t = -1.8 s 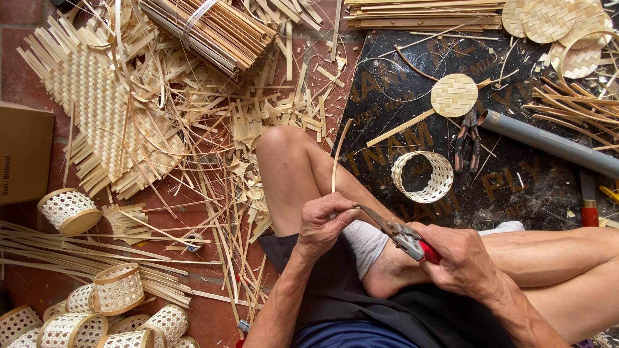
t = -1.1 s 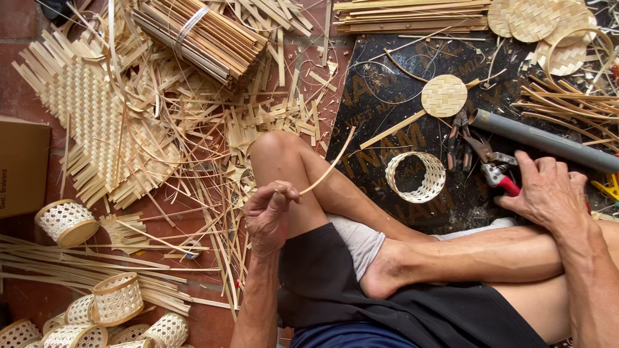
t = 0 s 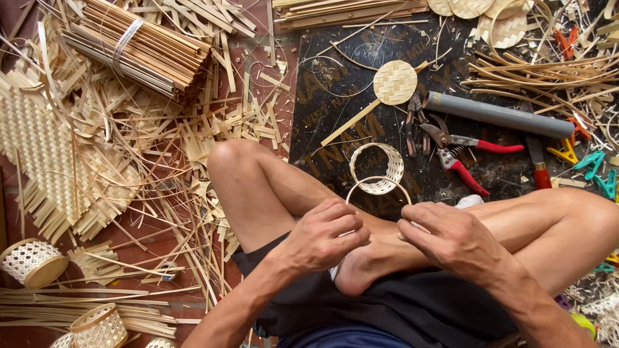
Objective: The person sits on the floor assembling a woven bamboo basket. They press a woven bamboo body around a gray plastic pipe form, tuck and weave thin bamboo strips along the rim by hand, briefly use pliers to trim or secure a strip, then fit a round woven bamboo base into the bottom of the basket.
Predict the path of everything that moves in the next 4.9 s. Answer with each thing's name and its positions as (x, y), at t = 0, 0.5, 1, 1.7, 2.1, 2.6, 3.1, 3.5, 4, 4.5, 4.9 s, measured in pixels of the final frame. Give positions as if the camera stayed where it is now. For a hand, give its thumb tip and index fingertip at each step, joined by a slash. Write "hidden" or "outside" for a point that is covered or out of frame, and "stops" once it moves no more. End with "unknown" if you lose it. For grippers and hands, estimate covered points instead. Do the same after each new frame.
thin pale bamboo strip: (378, 178) (386, 165) (479, 191) (409, 214) (402, 224) (379, 173) (378, 168) (375, 170) (371, 172) (370, 175) (374, 170)
open-weave bamboo basket body: (376, 168) (376, 168) (376, 168) (376, 168) (376, 168) (378, 190) (377, 190) (375, 193) (368, 194) (366, 195) (371, 189)
left hand: (362, 243)/(367, 231) (366, 217)/(366, 208) (355, 169)/(344, 159) (342, 168)/(355, 155) (334, 223)/(341, 226) (351, 219)/(364, 209) (361, 214)/(360, 209) (358, 215)/(350, 215) (348, 221)/(357, 210) stops
right hand: (412, 239)/(404, 222) (419, 228)/(410, 209) (581, 268)/(553, 259) (512, 247)/(487, 242) (504, 234)/(479, 225) (383, 238)/(387, 233) (384, 236)/(384, 227) (385, 237)/(382, 225) (382, 238)/(379, 224) (372, 236)/(374, 225) (371, 219)/(368, 205)

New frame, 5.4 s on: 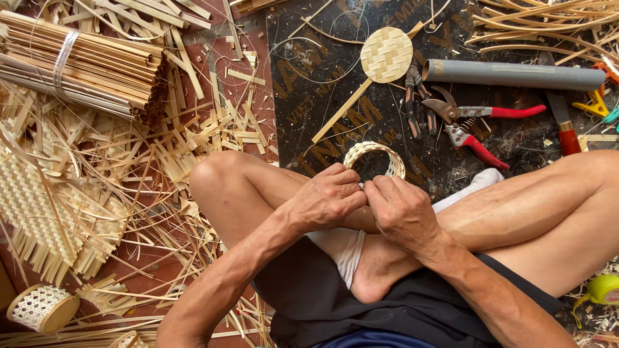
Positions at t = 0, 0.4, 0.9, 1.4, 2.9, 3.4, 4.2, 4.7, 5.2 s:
thin pale bamboo strip: (373, 147) (372, 149) (372, 162) (372, 161) (375, 187) (388, 203) (388, 192) (386, 188) (383, 184)
open-weave bamboo basket body: (374, 164) (374, 165) (373, 177) (374, 175) (375, 188) (384, 193) stops
left hand: (357, 207)/(353, 203) (358, 207)/(355, 202) (357, 223)/(354, 214) (357, 219)/(360, 208) (360, 246)/(370, 223) (367, 257)/(369, 241) (369, 248)/(373, 230) (367, 245)/(374, 228) (366, 244)/(375, 224)
right hand: (373, 198)/(369, 182) (380, 192)/(383, 192) (387, 205)/(386, 208) (389, 221)/(388, 209) (400, 234)/(386, 210) (408, 243)/(398, 236) (410, 237)/(398, 227) (409, 235)/(399, 227) (429, 223)/(420, 204)

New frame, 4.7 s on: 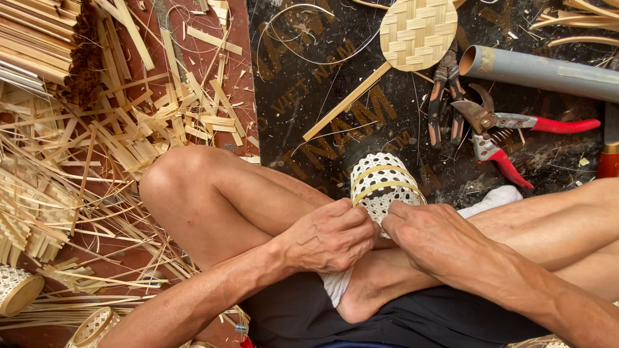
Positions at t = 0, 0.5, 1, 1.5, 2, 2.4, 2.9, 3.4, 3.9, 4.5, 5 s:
thin pale bamboo strip: (387, 184) (384, 180) (379, 185) (374, 197) (375, 196) (373, 191) (380, 169) (375, 150) (383, 135) (380, 185) (379, 190)
open-weave bamboo basket body: (386, 187) (384, 192) (380, 190) (374, 193) (375, 192) (373, 191) (382, 183) (377, 181) (387, 170) (377, 187) (378, 188)
left hand: (359, 250)/(368, 230) (358, 248)/(370, 227) (356, 247)/(372, 222) (356, 242)/(363, 227) (356, 244)/(362, 225) (355, 244)/(363, 227) (336, 220)/(345, 206) (372, 228)/(374, 213) (367, 142)/(368, 125) (364, 200)/(356, 182) (363, 205)/(353, 196)
right hand: (406, 239)/(396, 229) (431, 233)/(425, 214) (396, 237)/(390, 220) (393, 235)/(393, 230) (394, 234)/(394, 224) (393, 236)/(388, 224) (402, 242)/(389, 227) (413, 201)/(424, 175) (395, 142)/(411, 151) (403, 194)/(406, 180) (398, 200)/(409, 189)

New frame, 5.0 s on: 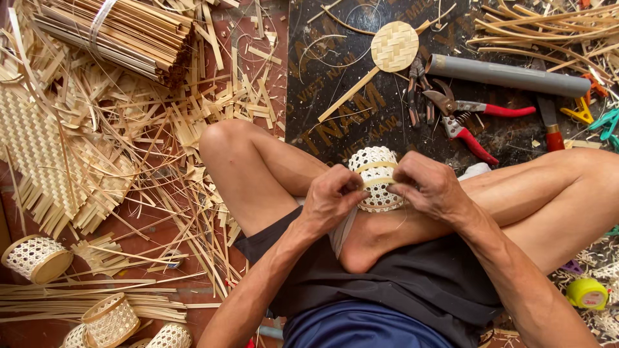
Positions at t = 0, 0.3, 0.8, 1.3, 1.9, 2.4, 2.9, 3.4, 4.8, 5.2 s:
thin pale bamboo strip: (378, 181) (377, 145) hidden hidden hidden hidden hidden hidden hidden hidden
open-weave bamboo basket body: (377, 179) (378, 164) (379, 162) (381, 159) (379, 145) (387, 144) (383, 147) (384, 152) stops
round woven bamboo base: (395, 46) (395, 46) (395, 46) (395, 46) (395, 46) (395, 46) (395, 46) (393, 44) (384, 149) (384, 149)
left hand: (365, 194)/(358, 185) (363, 179)/(357, 157) (364, 175)/(354, 147) (363, 165)/(359, 147) (355, 144)/(355, 134) (365, 149)/(362, 134) (369, 161)/(359, 137) (365, 163)/(358, 142) (356, 146)/(358, 132) (357, 150)/(359, 137)
right hand: (394, 190)/(401, 177) (400, 177)/(406, 165) (394, 170)/(402, 150) (404, 144)/(402, 142) (402, 124)/(396, 126) (409, 129)/(404, 125) (402, 150)/(400, 126) (397, 61)/(421, 21) (409, 152)/(410, 144) (404, 155)/(413, 144)

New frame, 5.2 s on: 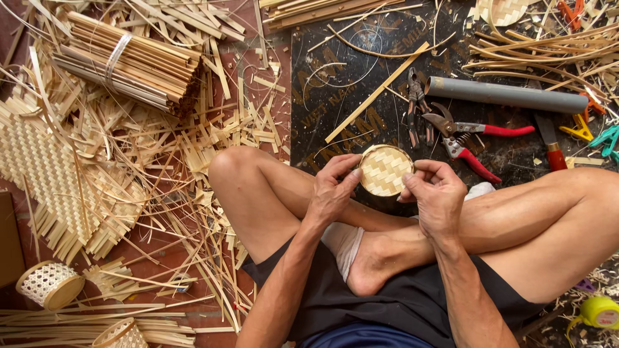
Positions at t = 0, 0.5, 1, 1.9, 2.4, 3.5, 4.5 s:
curved tan bamboo strip: (387, 56) (387, 56) (387, 56) (387, 56) (387, 56) (396, 200) (378, 145)
left hand: (360, 171)/(361, 158) (372, 190)/(360, 159) (378, 185)/(358, 156) (367, 170)/(364, 159) (357, 168)/(352, 156) (336, 164)/(347, 152) (361, 211)/(368, 200)
right hand: (407, 175)/(415, 163) (398, 171)/(403, 158) (390, 182)/(401, 159) (399, 167)/(402, 158) (452, 57)/(452, 50) (453, 174)/(444, 165) (403, 209)/(402, 196)

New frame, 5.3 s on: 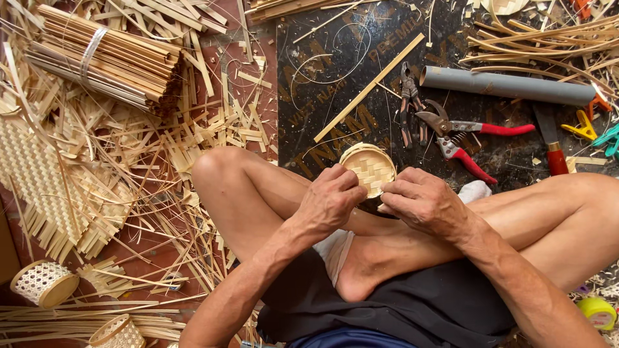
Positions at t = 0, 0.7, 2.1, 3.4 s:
open-weave bamboo basket body: (368, 170) (368, 171) (369, 174) (368, 201)
round woven bamboo base: (369, 173) (370, 176) (371, 185) (368, 187)
curved tan bamboo strip: (368, 149) (368, 150) (367, 158) (365, 162)
left hand: (356, 198)/(363, 195) (350, 211)/(359, 198) (349, 224)/(360, 212) (346, 224)/(361, 200)
right hand: (384, 209)/(383, 197) (371, 201)/(377, 195) (391, 218)/(395, 213) (398, 223)/(385, 202)

